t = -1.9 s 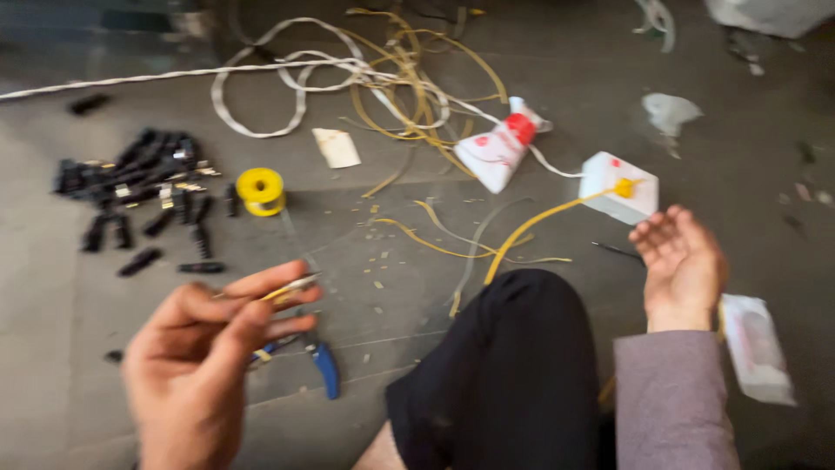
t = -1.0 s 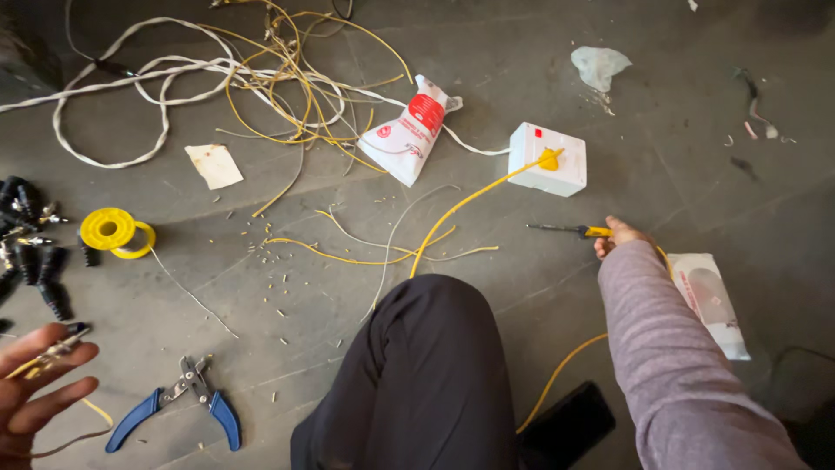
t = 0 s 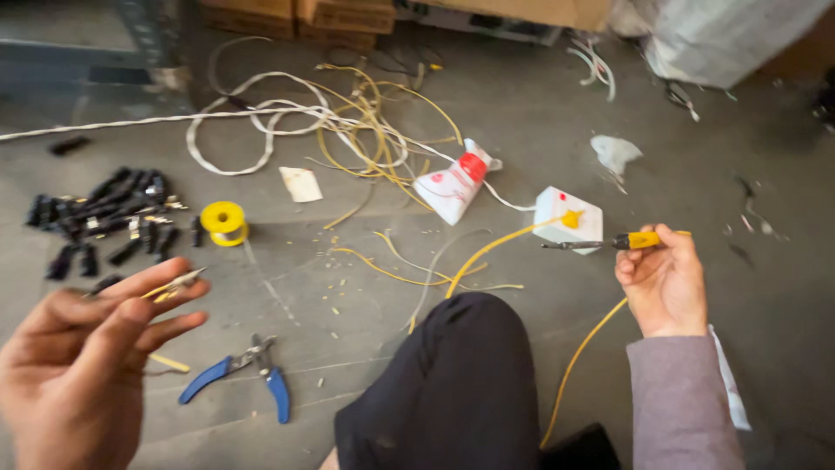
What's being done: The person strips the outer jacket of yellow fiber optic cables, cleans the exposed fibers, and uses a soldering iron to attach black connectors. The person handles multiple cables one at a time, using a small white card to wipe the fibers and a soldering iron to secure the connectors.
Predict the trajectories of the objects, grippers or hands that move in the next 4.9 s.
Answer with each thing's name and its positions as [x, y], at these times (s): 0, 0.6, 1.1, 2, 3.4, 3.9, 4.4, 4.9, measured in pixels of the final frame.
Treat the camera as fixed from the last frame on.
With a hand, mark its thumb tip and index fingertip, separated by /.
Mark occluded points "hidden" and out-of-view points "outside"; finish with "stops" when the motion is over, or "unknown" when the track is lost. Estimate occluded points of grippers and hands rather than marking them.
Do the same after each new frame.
yellow soldering iron: [634, 240] [348, 256] [297, 306] [298, 309] [297, 307] [303, 303] [464, 299] [496, 331]
short yellow cable with metal connector: [167, 289] [36, 316] [17, 296] [26, 297] [38, 297] [49, 293] [72, 311] [94, 314]
left hand: [130, 307]/[121, 317] outside outside outside [12, 305]/outside [23, 303]/[3, 323] [49, 320]/[29, 343] [77, 320]/[59, 335]
right hand: [668, 228]/[651, 237] [398, 242]/[386, 237] [330, 283]/[332, 283] [327, 286]/[332, 286] [327, 285]/[330, 284] [337, 280]/[339, 280] [521, 284]/[509, 272] [543, 302]/[514, 314]

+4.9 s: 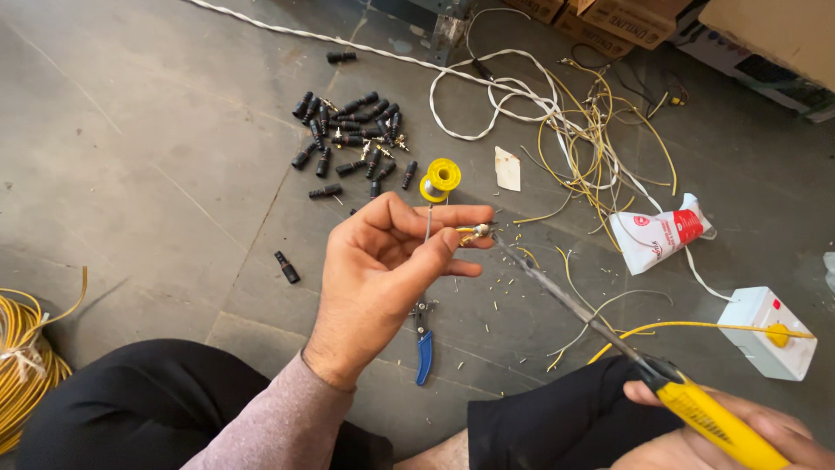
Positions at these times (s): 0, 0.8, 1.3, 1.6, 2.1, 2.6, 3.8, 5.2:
yellow soldering iron: [686, 402] [656, 384] [645, 392] [637, 392] [637, 392] [638, 396] [636, 396] [631, 404]
right hand: [747, 399]/[687, 389] [776, 448]/[738, 403] [735, 418]/[692, 381] [697, 415]/[671, 393] [739, 449]/[724, 425] [719, 430]/[661, 407] [714, 433]/[665, 404] [702, 439]/[649, 401]

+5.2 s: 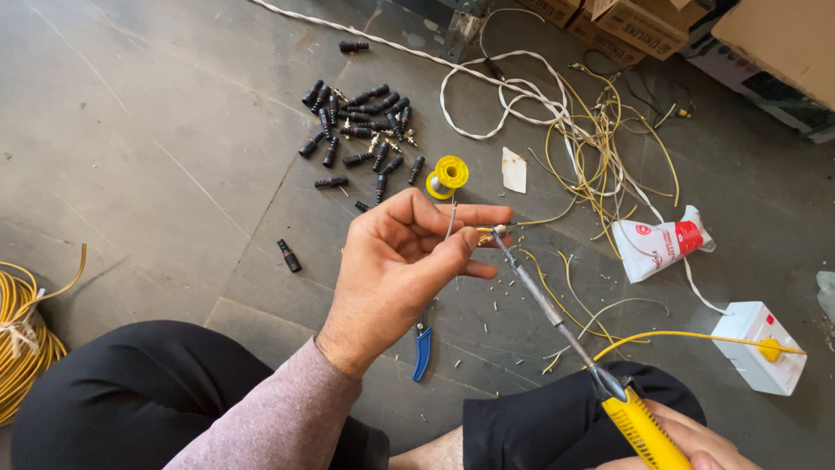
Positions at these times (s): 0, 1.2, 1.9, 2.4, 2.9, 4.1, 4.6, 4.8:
yellow soldering iron: [625, 411] [774, 398] [542, 195] [536, 200] [556, 194] [582, 224] [558, 216] [554, 209]
short yellow cable with metal connector: [484, 234] [492, 238] [488, 230] [505, 233] [521, 235] [513, 237] [496, 230] [494, 226]
left hand: [468, 231]/[449, 232] [470, 236]/[452, 240] [470, 222]/[455, 230] [495, 227]/[478, 231] [507, 225]/[491, 227] outside/[586, 459] outside/[593, 464] outside/[602, 461]
right hand: [694, 448]/[642, 408] [749, 461]/[755, 406] [540, 233]/[547, 202] [535, 243]/[550, 214] [549, 252]/[574, 220] [558, 236]/[578, 218] [542, 235]/[559, 217] [534, 232]/[553, 213]

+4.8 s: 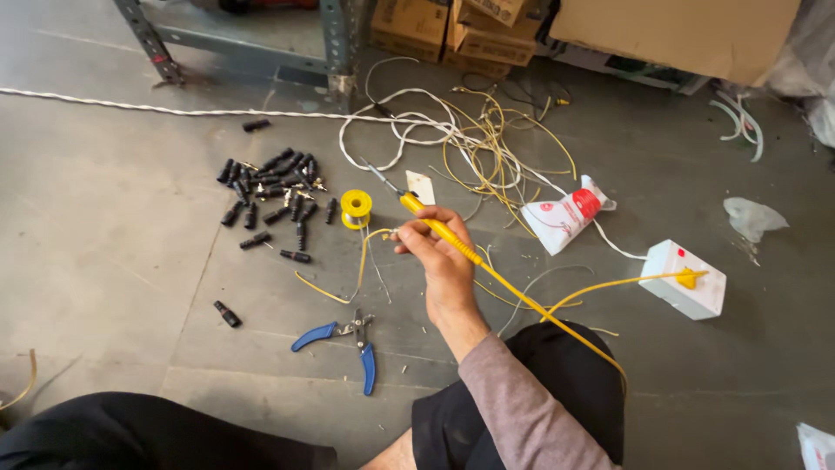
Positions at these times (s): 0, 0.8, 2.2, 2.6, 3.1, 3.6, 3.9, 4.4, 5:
yellow soldering iron: [417, 208] [392, 194] [396, 192] [393, 196] [390, 204] [341, 234] [330, 243] stops
short yellow cable with metal connector: [370, 236] [350, 221] [363, 224] [364, 226] [335, 280] stops
left hand: [460, 427]/[471, 407] [326, 210]/[349, 218] [355, 241]/[351, 234] [355, 237]/[349, 231] [332, 277]/[331, 272] [326, 280]/[322, 275] stops
right hand: [405, 231]/[420, 212] [386, 216]/[397, 198] [396, 218]/[411, 200] [391, 223]/[403, 205] [379, 247]/[379, 222] [341, 281]/[327, 256] [337, 288]/[320, 262] [342, 281]/[323, 259] [341, 279]/[324, 258]

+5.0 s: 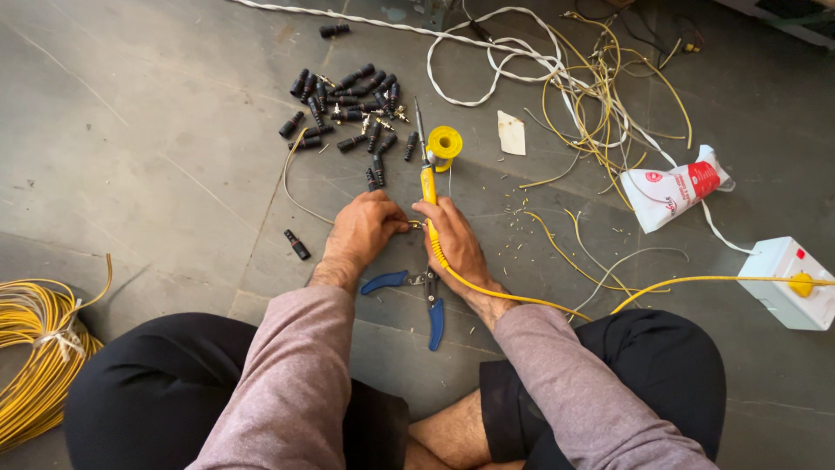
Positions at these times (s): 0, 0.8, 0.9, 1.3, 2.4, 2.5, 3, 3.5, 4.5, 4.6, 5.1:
yellow soldering iron: [428, 185] [426, 187] [427, 186] [542, 152] [541, 228] [541, 226] [539, 226] [540, 225] [518, 218] [508, 220] [494, 223]
right hand: [428, 227]/[417, 203] [427, 230]/[416, 204] [426, 228]/[419, 204] [568, 168]/[554, 156] [563, 205]/[552, 218] [564, 205]/[551, 217] [560, 206]/[550, 217] [562, 205]/[551, 216] [549, 206]/[534, 208] [535, 209]/[524, 208] [515, 215]/[507, 213]

